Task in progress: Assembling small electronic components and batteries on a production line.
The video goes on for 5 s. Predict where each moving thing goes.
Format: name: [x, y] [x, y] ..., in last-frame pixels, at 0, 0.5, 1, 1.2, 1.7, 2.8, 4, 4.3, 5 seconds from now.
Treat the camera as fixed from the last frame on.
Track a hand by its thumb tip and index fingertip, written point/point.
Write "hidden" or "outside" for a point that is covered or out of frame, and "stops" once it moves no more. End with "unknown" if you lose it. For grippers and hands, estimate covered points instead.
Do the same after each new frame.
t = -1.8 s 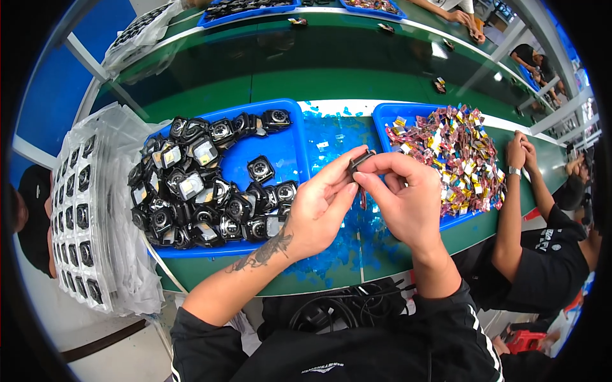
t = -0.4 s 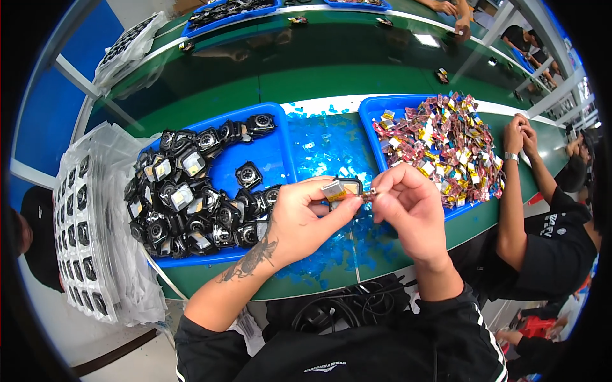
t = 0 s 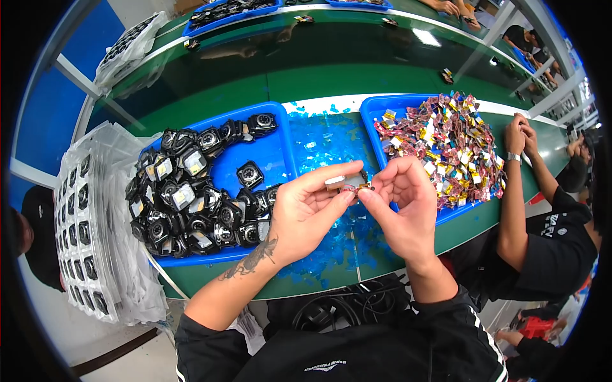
black square plastic casing: [353, 180] [352, 180] [345, 67] [338, 74] [417, 50] stops
red circuit board with battery: [346, 185] [341, 188] [336, 69] [332, 76] [414, 48] stops
black square plastic casing: hidden hidden hidden hidden hidden hidden hidden [248, 160] [350, 139]
red circuit board with battery: hidden hidden hidden hidden hidden hidden [463, 156] [457, 149] [346, 183]
left hand: [351, 194]/[358, 165] [350, 194]/[338, 145] [333, 181]/[322, 149] unknown
right hand: [361, 191]/[382, 177] [359, 190]/[372, 163] [341, 88]/[347, 66] [340, 88]/[349, 71] [236, 145]/[230, 121] [457, 152]/[457, 140] [460, 157]/[463, 154] [454, 151]/[452, 144] [354, 181]/[352, 178]

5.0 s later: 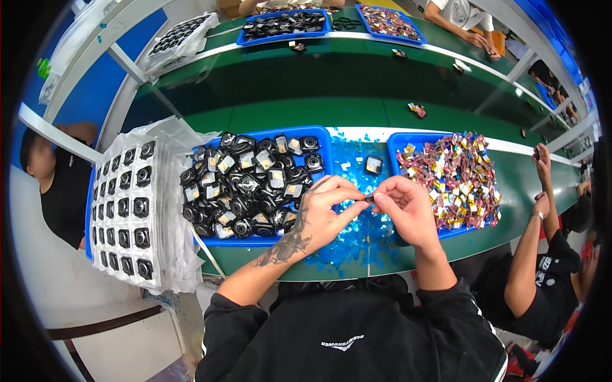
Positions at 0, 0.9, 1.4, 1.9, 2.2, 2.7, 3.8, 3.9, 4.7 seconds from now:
black square plastic casing: [374, 165] [374, 165] [375, 164] [377, 193] [362, 182] [359, 180] [350, 171] [353, 173] [351, 206]
red circuit board with battery: [370, 199] [365, 206] [407, 207] hidden hidden hidden [355, 191] [358, 195] [357, 218]
left hand: [360, 207]/[360, 199] [363, 210]/[360, 205] [372, 163]/[370, 151] [373, 202]/[374, 177] [351, 186]/[360, 177] [352, 196]/[354, 172] [342, 184]/[343, 159] [342, 183]/[342, 155] [346, 223]/[352, 212]
right hand: [376, 197]/[375, 196] [369, 209]/[365, 197] [415, 205]/[413, 192] [383, 206]/[386, 198] [376, 197]/[376, 188] [365, 193]/[366, 181] [367, 199]/[368, 187] [369, 200]/[368, 187] [370, 213]/[370, 212]

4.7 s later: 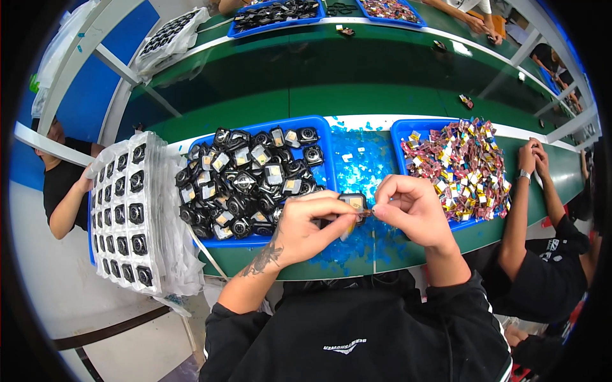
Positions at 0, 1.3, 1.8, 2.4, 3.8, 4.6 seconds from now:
black square plastic casing: [353, 202] [346, 189] [350, 89] [378, 89] stops
red circuit board with battery: [360, 215] [336, 197] [343, 90] [374, 87] stops
black square plastic casing: hidden hidden hidden [274, 163] [337, 173] [343, 177]
red circuit board with battery: hidden hidden hidden hidden [368, 202] [367, 186]
left hand: [348, 220]/[355, 208] [350, 204]/[347, 174] [272, 182]/[261, 160] [266, 159]/[271, 146] [361, 200]/[360, 193] [362, 195]/[362, 191]
right hand: [374, 209]/[374, 209] [360, 199]/[374, 196] [358, 97]/[363, 75] [402, 114]/[402, 111] [370, 184]/[366, 176] [370, 192]/[375, 189]

